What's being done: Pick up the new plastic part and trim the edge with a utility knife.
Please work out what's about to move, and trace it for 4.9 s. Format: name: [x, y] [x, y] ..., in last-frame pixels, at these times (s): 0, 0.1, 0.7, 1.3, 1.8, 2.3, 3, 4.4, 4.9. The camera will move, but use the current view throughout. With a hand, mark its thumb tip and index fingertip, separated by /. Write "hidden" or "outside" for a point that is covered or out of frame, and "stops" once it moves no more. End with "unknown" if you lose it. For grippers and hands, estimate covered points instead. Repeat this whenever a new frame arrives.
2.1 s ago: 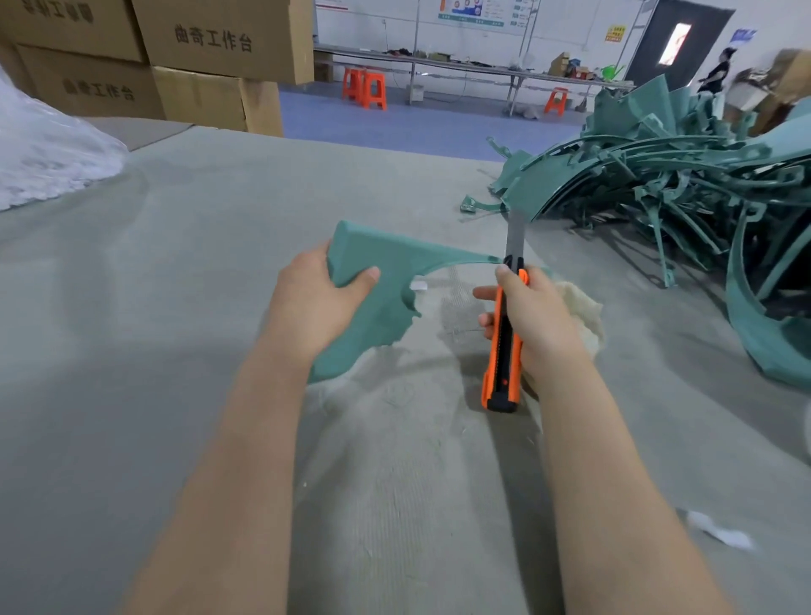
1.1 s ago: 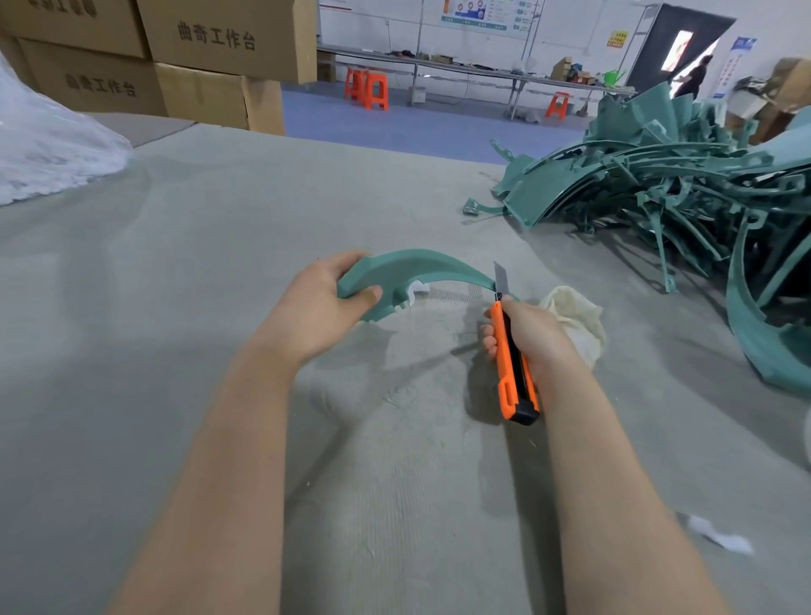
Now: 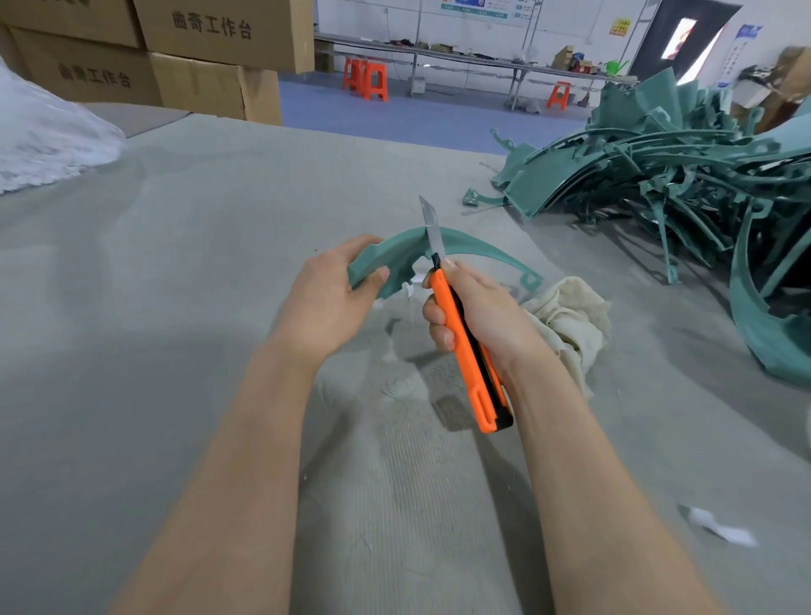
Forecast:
curved green plastic part: [416, 249] [417, 249] [433, 249] [428, 244] [427, 248] [425, 248] [432, 252] [448, 278] [452, 272]
orange and black utility knife: [461, 327] [462, 327] [480, 335] [471, 320] [461, 332] [460, 330] [474, 326] [505, 277] [517, 307]
left hand: [382, 266]/[393, 249] [383, 267]/[395, 248] [389, 274]/[404, 256] [390, 266]/[386, 275] [389, 269]/[391, 271] [388, 269]/[387, 283] [391, 274]/[390, 281] [421, 291]/[422, 296] [419, 288]/[423, 293]
right hand: [440, 260]/[424, 285] [441, 262]/[425, 287] [463, 273]/[447, 292] [474, 277]/[450, 277] [452, 274]/[428, 292] [447, 276]/[422, 293] [466, 272]/[441, 289] [482, 257]/[472, 265] [498, 268]/[497, 281]

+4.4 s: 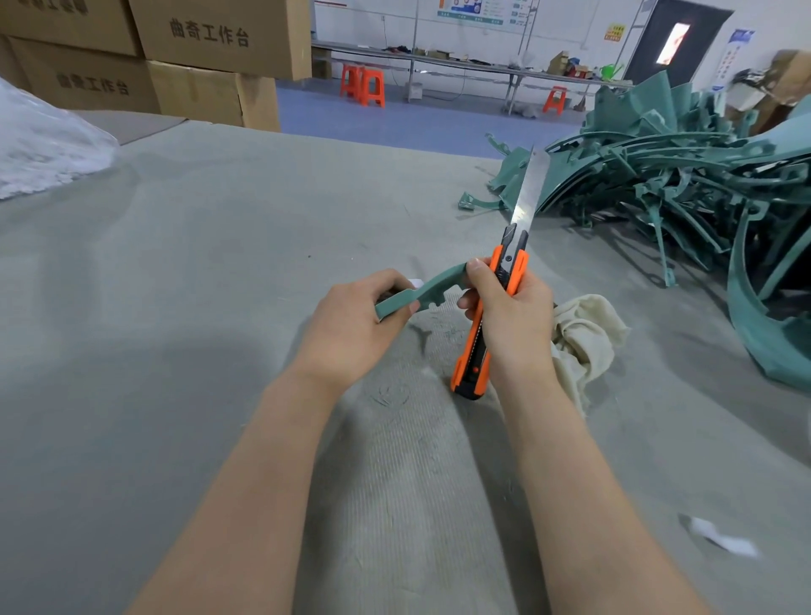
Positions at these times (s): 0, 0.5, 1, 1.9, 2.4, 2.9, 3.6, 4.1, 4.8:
curved green plastic part: [441, 283] [446, 277] [438, 250] [440, 267] [437, 267] [435, 272] [432, 274] [439, 271] [432, 273]
orange and black utility knife: [499, 281] [512, 312] [500, 318] [481, 340] [478, 339] [472, 337] [477, 345] [487, 340] [473, 343]
left hand: [414, 297]/[415, 302] [412, 293]/[416, 298] [394, 278]/[400, 284] [402, 287]/[404, 292] [398, 287]/[401, 293] [405, 291]/[404, 300] stops
right hand: [476, 261]/[465, 269] [492, 273]/[492, 285] [491, 271]/[487, 281] [467, 266]/[457, 312] [458, 266]/[459, 316] [451, 259]/[459, 315] [448, 269]/[458, 320] [466, 267]/[471, 315] [445, 267]/[452, 316]

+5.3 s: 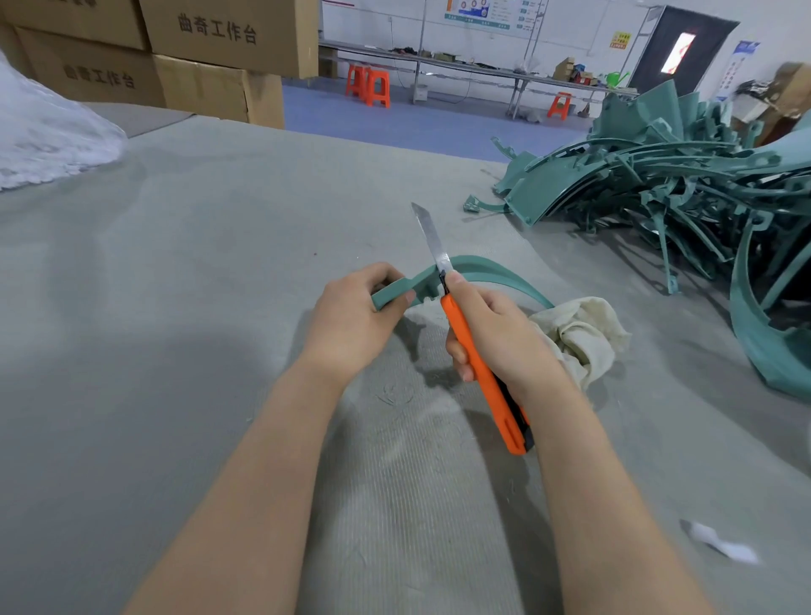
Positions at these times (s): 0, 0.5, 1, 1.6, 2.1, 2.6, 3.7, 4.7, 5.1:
orange and black utility knife: [473, 342] [456, 346] [438, 355] [509, 338] [498, 345] [497, 346] [505, 343] [503, 350] [491, 352]
left hand: [410, 287]/[409, 296] [405, 286]/[409, 294] [394, 301]/[402, 302] [411, 290]/[411, 297] stops
right hand: [445, 270]/[461, 318] [423, 270]/[440, 328] [394, 288]/[410, 339] [496, 256]/[483, 307] [480, 270]/[471, 317] [473, 272]/[469, 322] [483, 265]/[475, 318] [472, 275]/[476, 323] [452, 277]/[456, 327]

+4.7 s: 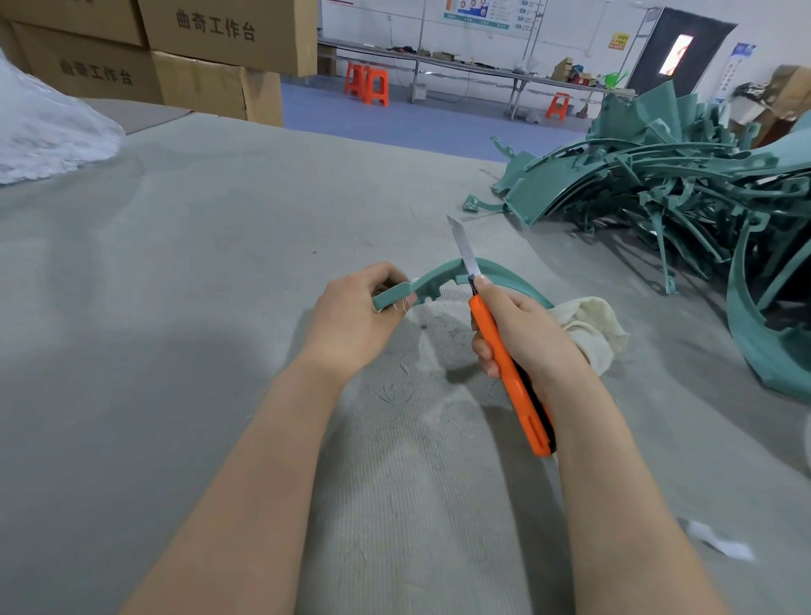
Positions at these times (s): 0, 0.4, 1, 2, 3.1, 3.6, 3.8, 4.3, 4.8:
orange and black utility knife: [502, 349] [490, 350] [511, 347] [492, 344] [478, 351] [502, 347] [499, 346] [473, 349] [506, 347]
right hand: [472, 273]/[475, 322] [452, 275]/[456, 326] [485, 270]/[478, 323] [462, 264]/[456, 321] [444, 273]/[446, 329] [477, 270]/[473, 320] [471, 271]/[469, 320] [437, 272]/[441, 328] [479, 270]/[477, 321]

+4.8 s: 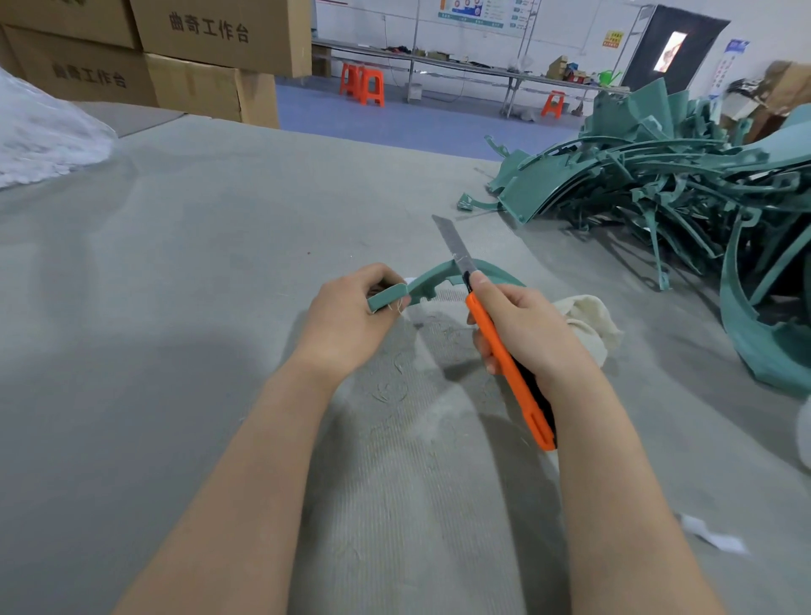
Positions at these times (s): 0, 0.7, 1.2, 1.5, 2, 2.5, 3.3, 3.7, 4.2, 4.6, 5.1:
curved green plastic part: [441, 273] [436, 274] [445, 271] [449, 262] [428, 241] [430, 246] [422, 242] [404, 260] [414, 265] [428, 246] [415, 236]
orange and black utility knife: [499, 345] [490, 346] [464, 355] [481, 343] [461, 350] [452, 353] [463, 309] [440, 289] [451, 280] [495, 303] [473, 324]
left hand: [405, 292]/[408, 296] [403, 294]/[404, 297] [406, 293]/[407, 291] [400, 287]/[403, 291] [383, 272]/[390, 278] [382, 275]/[384, 270] [378, 275]/[389, 278] [368, 283]/[378, 278] [384, 290]/[394, 283] [379, 282]/[391, 280] [370, 284]/[380, 266]
right hand: [471, 268]/[470, 319] [456, 273]/[461, 325] [423, 283]/[432, 338] [444, 267]/[451, 322] [421, 278]/[430, 335] [411, 286]/[425, 341] [413, 259]/[429, 290] [395, 280]/[411, 281] [418, 276]/[435, 293] [466, 289]/[470, 285] [428, 288]/[453, 303]

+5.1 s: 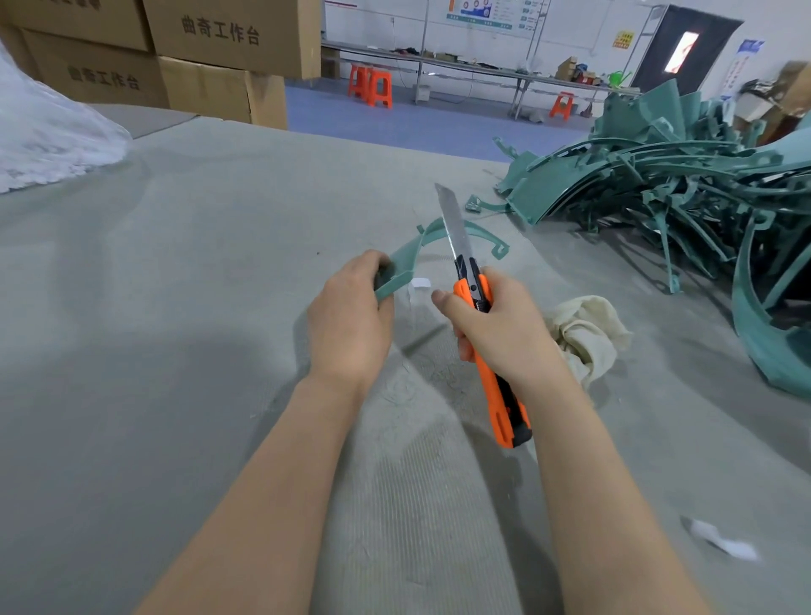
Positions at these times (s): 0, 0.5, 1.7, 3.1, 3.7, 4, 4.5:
curved green plastic part: [424, 237] [428, 242] [424, 242] [419, 244] [431, 269] [410, 279] [375, 248]
orange and black utility knife: [482, 326] [462, 344] [452, 342] [449, 344] [506, 316] [512, 310] [501, 327]
left hand: [379, 284]/[389, 267] [372, 297]/[388, 273] [384, 296]/[395, 282] [375, 306]/[387, 286] [448, 298]/[393, 244] [381, 260]/[395, 266] [350, 242]/[361, 228]
right hand: [437, 289]/[462, 305] [418, 322]/[446, 328] [390, 317]/[424, 326] [392, 320]/[423, 329] [476, 284]/[465, 285] [479, 270]/[473, 271] [468, 298]/[472, 288]

